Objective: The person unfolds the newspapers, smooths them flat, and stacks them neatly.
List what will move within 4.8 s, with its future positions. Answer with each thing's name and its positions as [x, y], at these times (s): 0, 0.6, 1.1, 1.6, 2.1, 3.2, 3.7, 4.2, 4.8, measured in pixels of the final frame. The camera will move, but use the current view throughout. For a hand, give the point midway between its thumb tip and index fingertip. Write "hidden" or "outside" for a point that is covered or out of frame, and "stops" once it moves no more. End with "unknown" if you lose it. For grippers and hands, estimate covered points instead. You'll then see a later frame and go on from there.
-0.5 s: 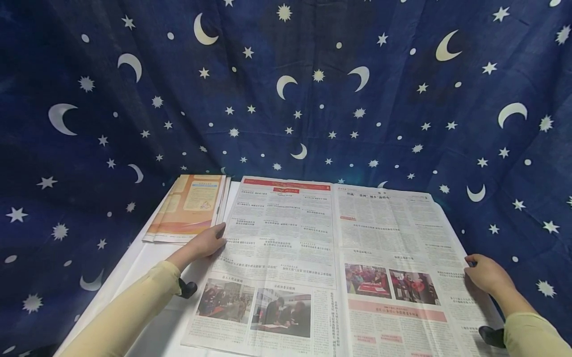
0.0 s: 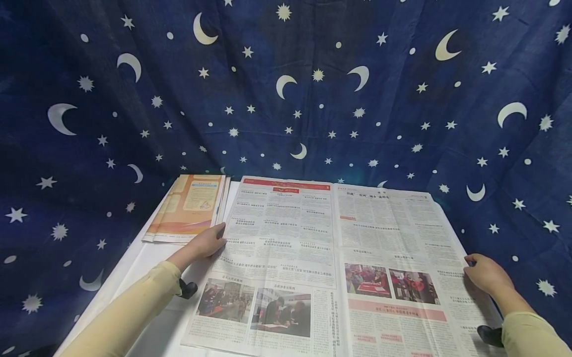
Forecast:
left hand: [225, 233] [223, 234] [220, 221] [209, 213] [188, 212] [164, 218] [158, 218] [157, 222] [162, 224]

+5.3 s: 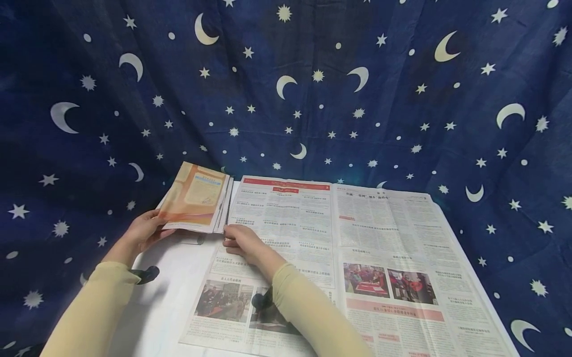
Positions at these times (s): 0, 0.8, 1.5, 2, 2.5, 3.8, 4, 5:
newspaper with orange back page: [194, 197] [240, 200] [276, 217] [303, 230] [318, 235] stops
left hand: [165, 214] [207, 218] [251, 222] [279, 234] [292, 238] [293, 240] [292, 242] [296, 257]
right hand: [225, 228] [258, 212] [299, 225] [326, 241] [341, 245] [341, 248] [341, 247] [356, 240]

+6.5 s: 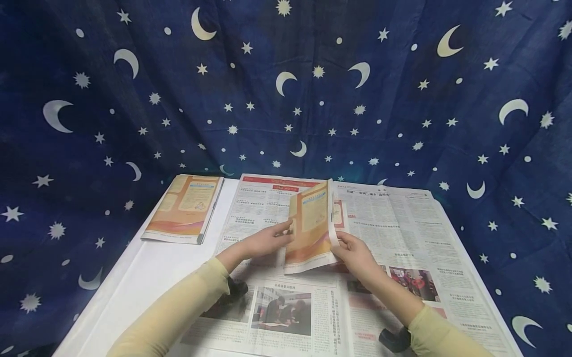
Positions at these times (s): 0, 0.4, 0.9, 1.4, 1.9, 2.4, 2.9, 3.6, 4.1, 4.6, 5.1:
newspaper with orange back page: [313, 230] [303, 226] [293, 228] [287, 229] [288, 233] [290, 233] [292, 234] [306, 241] [313, 247] stops
left hand: [295, 228] [280, 195] [264, 198] [249, 208] [242, 213] [241, 218] [243, 220] [256, 229] [261, 235] stops
right hand: [330, 241] [298, 229] [269, 233] [298, 235] [355, 235] [360, 238] [353, 240] [370, 246] [377, 252] stops

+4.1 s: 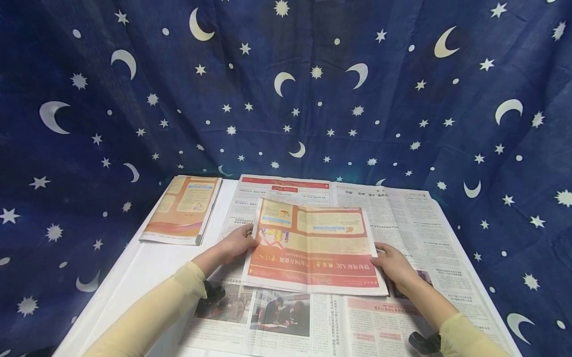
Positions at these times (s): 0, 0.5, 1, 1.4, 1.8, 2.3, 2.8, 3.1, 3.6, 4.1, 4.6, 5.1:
left hand: [260, 235] [261, 236] [260, 237] [260, 237] [261, 237] [256, 237] [259, 246] [263, 247] [260, 235] [269, 234] [267, 220] [263, 213]
right hand: [375, 252] [378, 254] [377, 256] [377, 258] [377, 259] [379, 255] [374, 258] [376, 257] [380, 249] [374, 241] [370, 236] [369, 230]

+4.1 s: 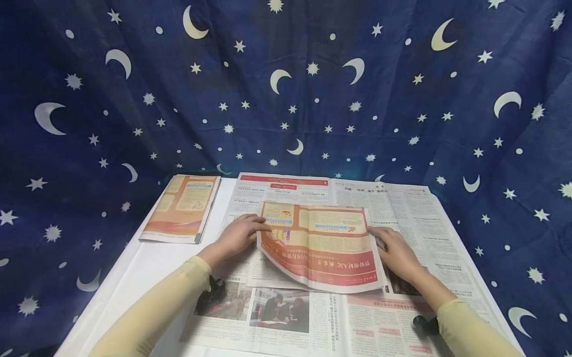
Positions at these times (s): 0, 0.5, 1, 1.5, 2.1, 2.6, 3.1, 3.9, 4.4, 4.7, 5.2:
newspaper with orange back page: [317, 246] [316, 239] [313, 240] [313, 238] [311, 229] [315, 224] [318, 233] [318, 245] [316, 250] stops
left hand: [267, 231] [264, 218] [261, 211] [264, 202] [266, 199] [261, 203] [262, 207] [264, 216] stops
right hand: [372, 237] [368, 233] [367, 227] [370, 208] [370, 200] [373, 203] [378, 203] [377, 214] [376, 220] stops

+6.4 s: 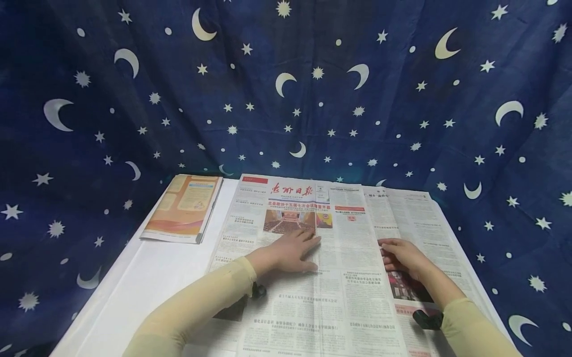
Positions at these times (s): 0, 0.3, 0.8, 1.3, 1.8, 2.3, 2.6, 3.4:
left hand: [321, 252] [325, 260] [324, 263] unknown
right hand: [383, 245] [384, 246] [379, 243] [370, 239] [363, 237] [361, 240] [361, 235] [341, 234]

